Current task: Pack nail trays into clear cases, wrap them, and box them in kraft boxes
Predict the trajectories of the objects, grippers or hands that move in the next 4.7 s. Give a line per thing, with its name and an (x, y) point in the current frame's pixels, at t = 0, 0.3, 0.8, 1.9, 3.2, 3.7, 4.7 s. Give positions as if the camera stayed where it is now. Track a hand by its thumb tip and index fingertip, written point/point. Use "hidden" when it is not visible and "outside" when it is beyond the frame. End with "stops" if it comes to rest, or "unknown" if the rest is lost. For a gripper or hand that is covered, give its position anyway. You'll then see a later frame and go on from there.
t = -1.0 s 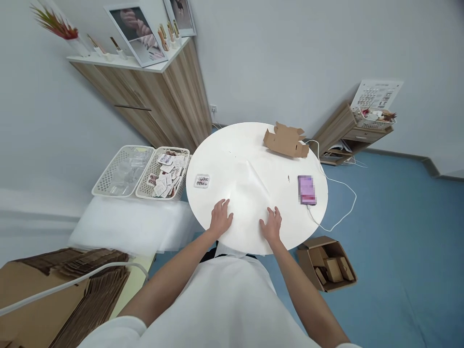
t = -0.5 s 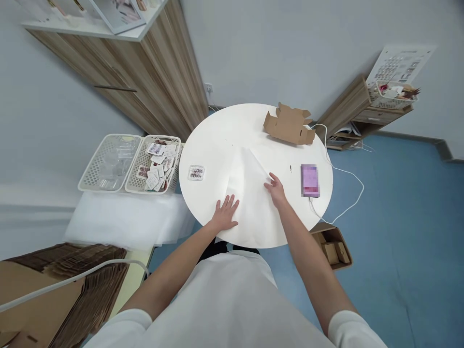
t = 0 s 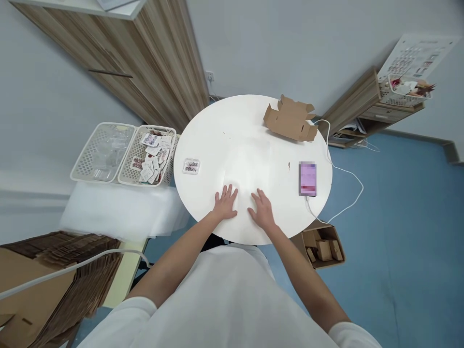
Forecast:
white foam wrap sheet: (245, 179) (244, 186) (244, 186) (244, 186) (244, 186) (244, 193) (244, 191)
clear case with nail tray: (191, 166) (191, 166) (191, 166) (192, 169) (243, 204) stops
left hand: (235, 213)/(237, 191) (230, 214)/(231, 196) (216, 209)/(214, 194) (183, 175)/(186, 167) (236, 214)/(238, 205) (233, 236)/(234, 220) (222, 208)/(221, 211)
right hand: (250, 209)/(252, 195) (252, 214)/(253, 201) (258, 206)/(258, 196) (193, 179)/(198, 166) (254, 220)/(254, 202) (251, 223)/(248, 224) (246, 224)/(254, 216)

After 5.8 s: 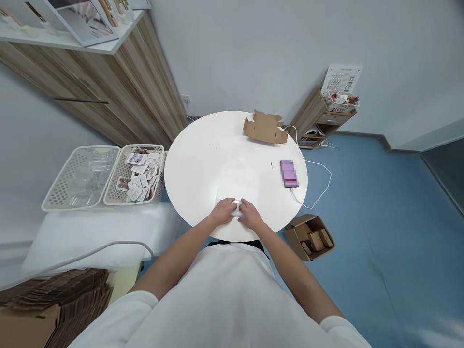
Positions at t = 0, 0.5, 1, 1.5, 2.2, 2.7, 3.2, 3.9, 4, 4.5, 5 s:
white foam wrap sheet: (238, 193) (233, 204) (234, 199) (238, 202) (235, 216) (235, 207) (235, 207) (236, 212) (235, 213) (232, 205) (237, 205)
left hand: (232, 218)/(237, 212) (232, 230)/(233, 227) (225, 211)/(228, 208) (218, 216)/(226, 206) (226, 238)/(231, 227) (225, 217)/(228, 212) (215, 209)/(210, 200) (230, 235)/(235, 221) (230, 236)/(235, 223) (218, 206)/(217, 204) (234, 223)/(239, 209)
right hand: (239, 221)/(239, 212) (238, 228)/(237, 224) (241, 207)/(239, 205) (263, 214)/(259, 207) (242, 238)/(241, 231) (244, 214)/(243, 215) (259, 216)/(256, 209) (242, 235)/(240, 225) (242, 236)/(240, 226) (248, 207)/(250, 205) (248, 212)/(262, 204)

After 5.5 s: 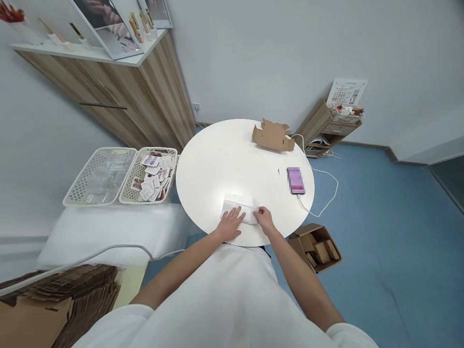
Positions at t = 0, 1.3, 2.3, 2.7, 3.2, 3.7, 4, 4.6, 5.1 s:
white foam wrap sheet: (240, 210) (245, 200) (243, 202) (243, 201) (242, 202) (242, 222) (240, 210) stops
left hand: (239, 231)/(245, 215) (243, 215)/(230, 208) (243, 218)/(245, 211) (242, 219)/(243, 210) (241, 219)/(245, 207) (239, 228)/(240, 225) (238, 210)/(234, 208) (235, 210)/(233, 207) (233, 211)/(226, 213)
right hand: (254, 212)/(255, 210) (253, 211)/(249, 200) (247, 210)/(242, 205) (247, 207)/(244, 204) (248, 217)/(242, 205) (247, 229)/(244, 226) (247, 209)/(246, 212) (247, 214)/(244, 211) (252, 213)/(252, 212)

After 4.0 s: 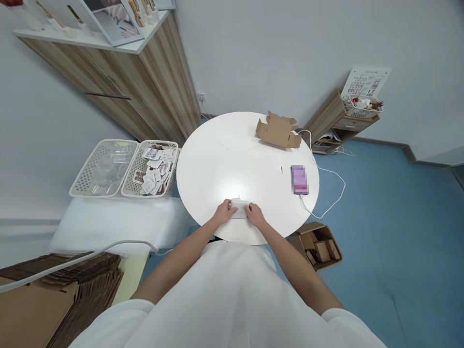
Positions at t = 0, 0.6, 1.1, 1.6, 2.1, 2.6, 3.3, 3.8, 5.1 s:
white foam wrap sheet: (239, 209) (239, 208) (240, 207) (225, 199) (193, 177) stops
kraft cardboard box: (33, 311) (33, 311) (33, 311) (33, 311) (33, 311) (33, 311) (33, 311) (33, 311) outside
left hand: (237, 208)/(234, 206) (235, 208)/(232, 205) (233, 209)/(226, 211) (220, 202)/(218, 202) (188, 183)/(186, 178) (187, 182)/(184, 176) (182, 204)/(180, 196) (142, 264)/(140, 259) outside/(18, 345)
right hand: (246, 208)/(246, 211) (246, 213)/(243, 209) (252, 213)/(252, 211) (233, 202)/(235, 201) (200, 183)/(201, 180) (199, 183)/(202, 178) (212, 196)/(213, 194) (181, 220)/(183, 217) (44, 293)/(46, 292)

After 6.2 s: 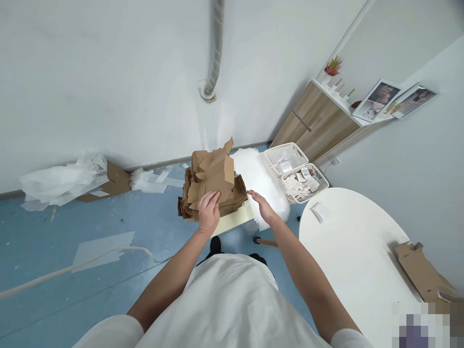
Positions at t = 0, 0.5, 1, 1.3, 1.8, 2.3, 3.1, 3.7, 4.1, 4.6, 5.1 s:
kraft cardboard box: (214, 174) (302, 213) (360, 268) (355, 275) (352, 278) (361, 280) (357, 275) (355, 274) (350, 272) (347, 270) (343, 268)
left hand: (216, 202)/(221, 193) (282, 237)/(294, 235) (326, 269)/(338, 248) (327, 263)/(322, 240) (322, 262)/(323, 259) (328, 280)/(342, 275) (339, 280)/(355, 277) (332, 281)/(353, 272) (327, 265)/(322, 239) (328, 264)/(328, 255) (322, 252)/(323, 250)
right hand: (252, 195)/(247, 192) (350, 221)/(329, 209) (380, 291)/(380, 284) (373, 298)/(373, 292) (367, 305)/(369, 312) (370, 305)/(379, 307) (373, 294)/(373, 284) (344, 299)/(364, 282) (333, 293)/(354, 278) (327, 288)/(349, 274) (323, 290)/(346, 273)

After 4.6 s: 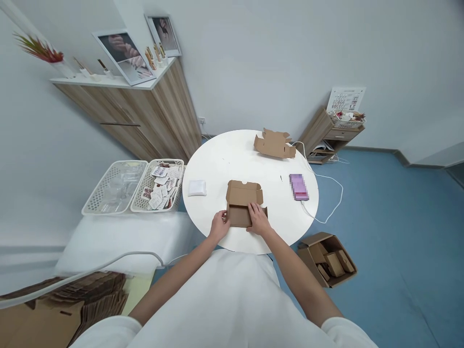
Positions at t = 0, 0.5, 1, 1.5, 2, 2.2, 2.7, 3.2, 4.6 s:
kraft cardboard box: (244, 205) (240, 208) (240, 208) (241, 210) (243, 210) (243, 210) (249, 212) (254, 209) (262, 193)
left hand: (229, 221)/(227, 213) (222, 217)/(222, 214) (232, 223)/(225, 207) (231, 236)/(229, 205) (235, 237)/(231, 206) (237, 238)/(232, 207) (242, 241)/(237, 210) (248, 236)/(240, 206) (248, 218)/(235, 207)
right hand: (248, 230)/(248, 204) (245, 239)/(245, 207) (247, 237)/(245, 209) (257, 223)/(266, 208) (255, 226)/(253, 218) (257, 221)/(259, 217) (266, 224)/(266, 225) (268, 224)/(266, 218) (278, 214)/(284, 205)

